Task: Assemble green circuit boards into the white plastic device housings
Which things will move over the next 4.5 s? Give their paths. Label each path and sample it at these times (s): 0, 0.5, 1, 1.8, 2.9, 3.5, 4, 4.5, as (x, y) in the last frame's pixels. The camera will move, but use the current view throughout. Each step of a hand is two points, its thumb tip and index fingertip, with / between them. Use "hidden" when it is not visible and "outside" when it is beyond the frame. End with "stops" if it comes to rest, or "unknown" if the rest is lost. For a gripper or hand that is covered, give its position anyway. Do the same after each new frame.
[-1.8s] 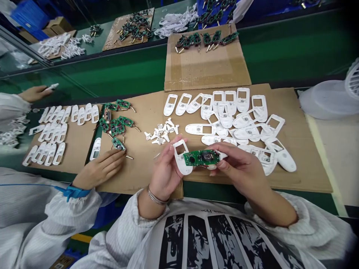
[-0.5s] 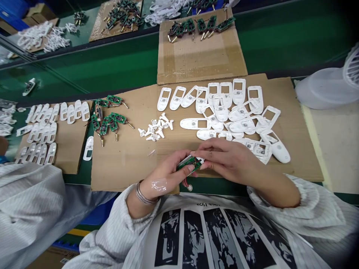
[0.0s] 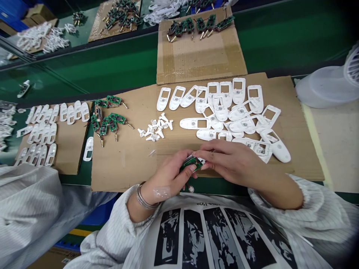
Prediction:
white plastic device housing: (189, 161) (188, 162) (192, 160) (189, 174) (182, 147) (189, 161) (178, 145) (180, 145)
green circuit board with white tip: (191, 163) (190, 165) (187, 163) (181, 174) (183, 147) (180, 146) stops
left hand: (197, 165)/(199, 160) (198, 166)/(200, 158) (196, 172)/(202, 155) (190, 180)/(193, 168) (173, 140)/(174, 139) (197, 174)/(194, 162) (161, 136)/(162, 134) (165, 137)/(166, 136)
right hand: (204, 163)/(192, 156) (204, 162)/(190, 157) (197, 164)/(200, 149) (189, 175)/(195, 171) (182, 157)/(190, 154) (193, 152)/(188, 148) (181, 158)/(180, 146) (181, 157)/(185, 151)

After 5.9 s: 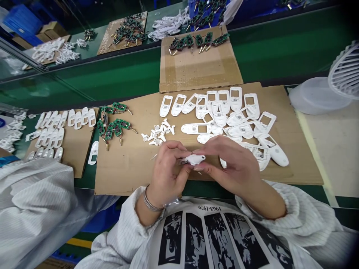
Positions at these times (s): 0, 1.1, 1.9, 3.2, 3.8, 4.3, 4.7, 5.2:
white plastic device housing: (192, 159) (175, 153) (174, 138) (178, 151) (174, 153) (176, 151) (184, 154) (186, 154)
green circuit board with white tip: (185, 161) (174, 151) (174, 138) hidden hidden (177, 150) (187, 154) (188, 155)
left hand: (189, 164)/(192, 155) (170, 139)/(171, 142) (177, 139)/(176, 137) (175, 140)/(179, 134) (173, 141)/(178, 137) (177, 138)/(173, 136) (190, 163)/(188, 139) (184, 171)/(185, 142)
right hand: (193, 165)/(193, 156) (190, 157)/(191, 156) (189, 162)/(183, 157) (178, 147)/(181, 147) (182, 155)/(183, 159) (189, 154)/(199, 123) (192, 144)/(204, 117) (198, 149)/(212, 125)

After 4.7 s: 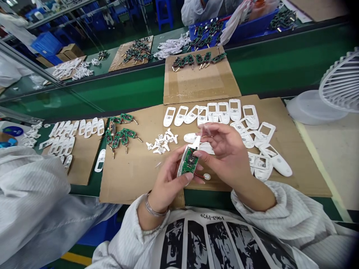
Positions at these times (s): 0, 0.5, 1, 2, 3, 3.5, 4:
white plastic device housing: (187, 162) (188, 163) (190, 162) (191, 165) (189, 173) (179, 163) (180, 159)
left hand: (193, 171)/(190, 149) (187, 179)/(188, 151) (183, 180)/(186, 159) (190, 173)/(190, 156) (191, 181)/(186, 190) (183, 169)/(187, 164) (184, 166)/(186, 163)
right hand: (194, 153)/(205, 129) (200, 158)/(212, 136) (201, 164)/(215, 143) (199, 153)/(200, 135) (190, 149)/(191, 133) (201, 152)/(199, 152) (195, 156)/(188, 162)

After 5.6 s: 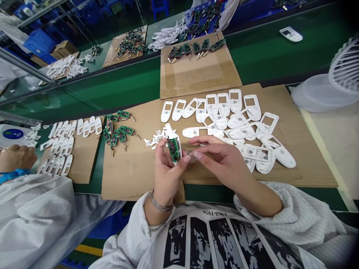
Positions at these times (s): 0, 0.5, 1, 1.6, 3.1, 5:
white plastic device housing: (175, 149) (178, 149) (181, 153) (186, 152) (186, 159) (93, 83)
green circuit board with white tip: (174, 149) (177, 149) hidden hidden hidden (93, 82)
left hand: (189, 156)/(168, 141) (193, 160)/(172, 141) (175, 146)/(191, 149) (177, 144)/(196, 149) (180, 150)/(200, 153) unknown
right hand: (194, 153)/(189, 156) (194, 157)/(194, 158) (191, 147)/(194, 150) (187, 145)/(191, 148) (194, 159)/(193, 134) unknown

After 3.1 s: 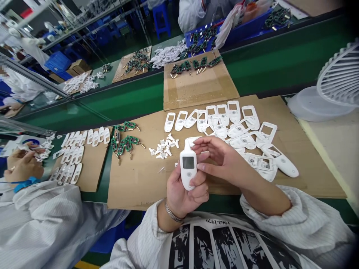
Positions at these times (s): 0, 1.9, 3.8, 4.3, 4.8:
white plastic device housing: (188, 168) (68, 116) stops

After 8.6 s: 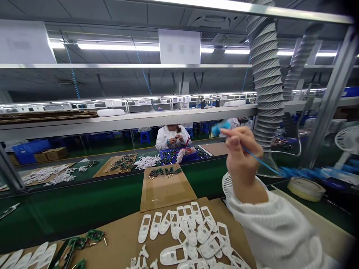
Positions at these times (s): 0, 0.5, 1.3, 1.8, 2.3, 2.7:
green circuit board with metal probe: (95, 264) (95, 264) (95, 264) (95, 264) (95, 264) outside
blue anti-static wrist strap: (221, 129) (197, 267) (166, 266) (192, 253) (212, 264) outside
right hand: (230, 136)/(221, 130) (192, 215)/(186, 236) outside (184, 228)/(179, 215) (171, 241)/(168, 243) (187, 245)/(180, 241)

